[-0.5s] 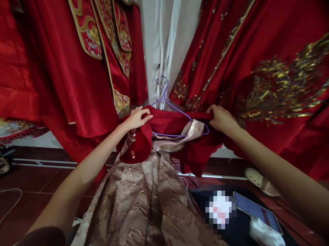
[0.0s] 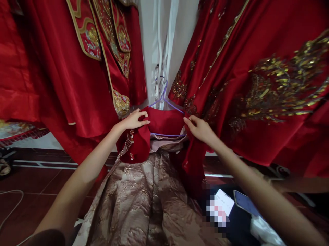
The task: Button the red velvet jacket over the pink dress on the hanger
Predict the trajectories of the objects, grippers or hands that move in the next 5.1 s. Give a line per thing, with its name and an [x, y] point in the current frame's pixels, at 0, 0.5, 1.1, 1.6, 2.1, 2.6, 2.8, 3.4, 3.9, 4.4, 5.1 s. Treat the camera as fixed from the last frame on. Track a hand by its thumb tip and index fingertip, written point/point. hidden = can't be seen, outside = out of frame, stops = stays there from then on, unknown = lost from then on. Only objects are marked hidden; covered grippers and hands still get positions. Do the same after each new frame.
red velvet jacket: [162, 125] [159, 125] [160, 128] [159, 128] [159, 127] [159, 127] [159, 125] [160, 127] [157, 132] [158, 134] [159, 135]
left hand: [151, 123]/[146, 120] [143, 117]/[142, 116] [158, 140]/[152, 133] [155, 141]/[155, 137] [157, 138]/[157, 138] [157, 136]/[158, 136] [157, 136]/[158, 137] [158, 140]/[161, 137] [144, 149]/[137, 140] [143, 148]/[138, 142] [147, 153]/[143, 146]
right hand: [184, 119]/[189, 125] [167, 136]/[175, 139] [162, 135]/[164, 132] [161, 137]/[160, 134] [160, 136]/[161, 134] [160, 136]/[161, 132] [160, 136]/[161, 132] [160, 132]/[163, 129] [164, 122]/[166, 122] [164, 140]/[166, 146] [160, 156]/[162, 138]

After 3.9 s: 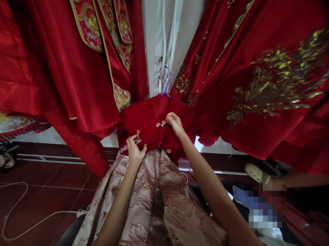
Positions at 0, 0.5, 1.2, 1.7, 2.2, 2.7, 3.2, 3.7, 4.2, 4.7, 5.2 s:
left hand: [145, 145]/[138, 136] [144, 144]/[139, 138] [148, 148]/[144, 142] [145, 143]/[142, 140] [148, 141]/[145, 138] [146, 142]/[143, 138] [146, 140]/[142, 134] [145, 137]/[144, 132] [144, 137]/[145, 134] [143, 142]/[141, 138] [146, 160]/[137, 150]
right hand: [166, 118]/[168, 118] [165, 136]/[168, 142] [161, 152]/[164, 135] [175, 144]/[176, 143] [172, 161]/[173, 150] [151, 147]/[150, 142] [151, 140]/[149, 135] [148, 135]/[145, 133] [149, 135]/[146, 132] [151, 140]/[148, 136] [157, 156]/[156, 150]

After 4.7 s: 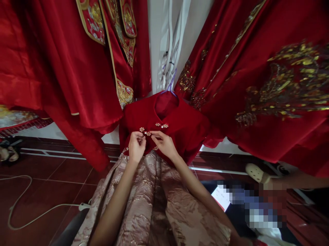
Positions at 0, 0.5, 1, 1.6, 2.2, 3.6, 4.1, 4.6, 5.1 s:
left hand: [145, 139]/[143, 135] [147, 157]/[139, 147] [125, 150]/[123, 146] [143, 153]/[141, 147] [153, 157]/[152, 152] [151, 153]/[151, 150] [153, 153]/[151, 150] [151, 155]/[153, 152] [145, 153]/[146, 150]
right hand: [154, 137]/[151, 133] [159, 153]/[158, 147] [157, 155]/[159, 154] [168, 148]/[170, 147] [161, 154]/[152, 150] [155, 152]/[152, 146] [156, 151]/[153, 146] [156, 151]/[153, 147] [163, 148]/[160, 147]

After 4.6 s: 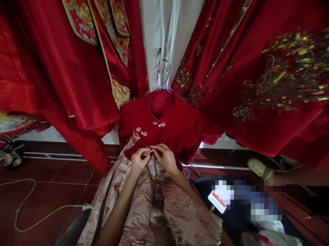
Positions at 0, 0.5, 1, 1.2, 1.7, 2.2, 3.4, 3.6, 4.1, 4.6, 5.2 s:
red velvet jacket: [160, 126] [160, 127] [160, 126] [159, 127] [160, 126] [161, 127] [163, 128] [163, 127] [161, 128] [162, 112] [163, 117]
left hand: [150, 154]/[151, 151] [144, 153]/[144, 149] [149, 155]/[149, 151] [150, 155]/[150, 152] [149, 149]/[147, 147] [143, 135]/[145, 132] [161, 127]/[161, 124] [161, 127]/[161, 124] [157, 125]/[158, 124] [131, 108]/[129, 98] [124, 107]/[123, 107]
right hand: [155, 151]/[151, 146] [160, 147]/[157, 146] [155, 152]/[156, 147] [155, 152]/[155, 148] [156, 154]/[156, 151] [164, 159]/[163, 154] [174, 159]/[173, 155] [174, 159]/[172, 156] [179, 116]/[173, 112] [168, 115]/[185, 110] [181, 113]/[191, 115]

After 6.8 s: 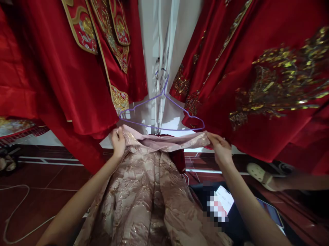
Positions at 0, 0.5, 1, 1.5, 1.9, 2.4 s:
left hand: [120, 128]/[123, 129] [158, 132]/[156, 134] [154, 133]/[152, 135] [154, 133]/[152, 135] [159, 135]/[157, 137] [130, 115]/[131, 118]
right hand: [208, 134]/[208, 134] [215, 138]/[214, 137] [218, 134]/[217, 132] [220, 138]/[219, 136] [210, 120]/[208, 120] [192, 111]/[194, 112]

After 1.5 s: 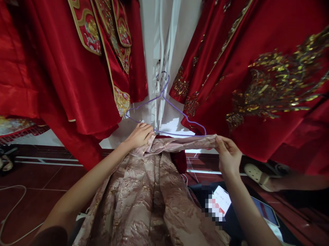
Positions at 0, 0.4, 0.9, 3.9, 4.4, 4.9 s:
red velvet jacket: [179, 161] [179, 161] [179, 161] hidden hidden [149, 139]
left hand: [154, 133]/[152, 135] [159, 135]/[157, 138] [130, 116]/[132, 118] unknown
right hand: [218, 138]/[217, 137] [208, 121]/[207, 121] [191, 112]/[194, 113] stops

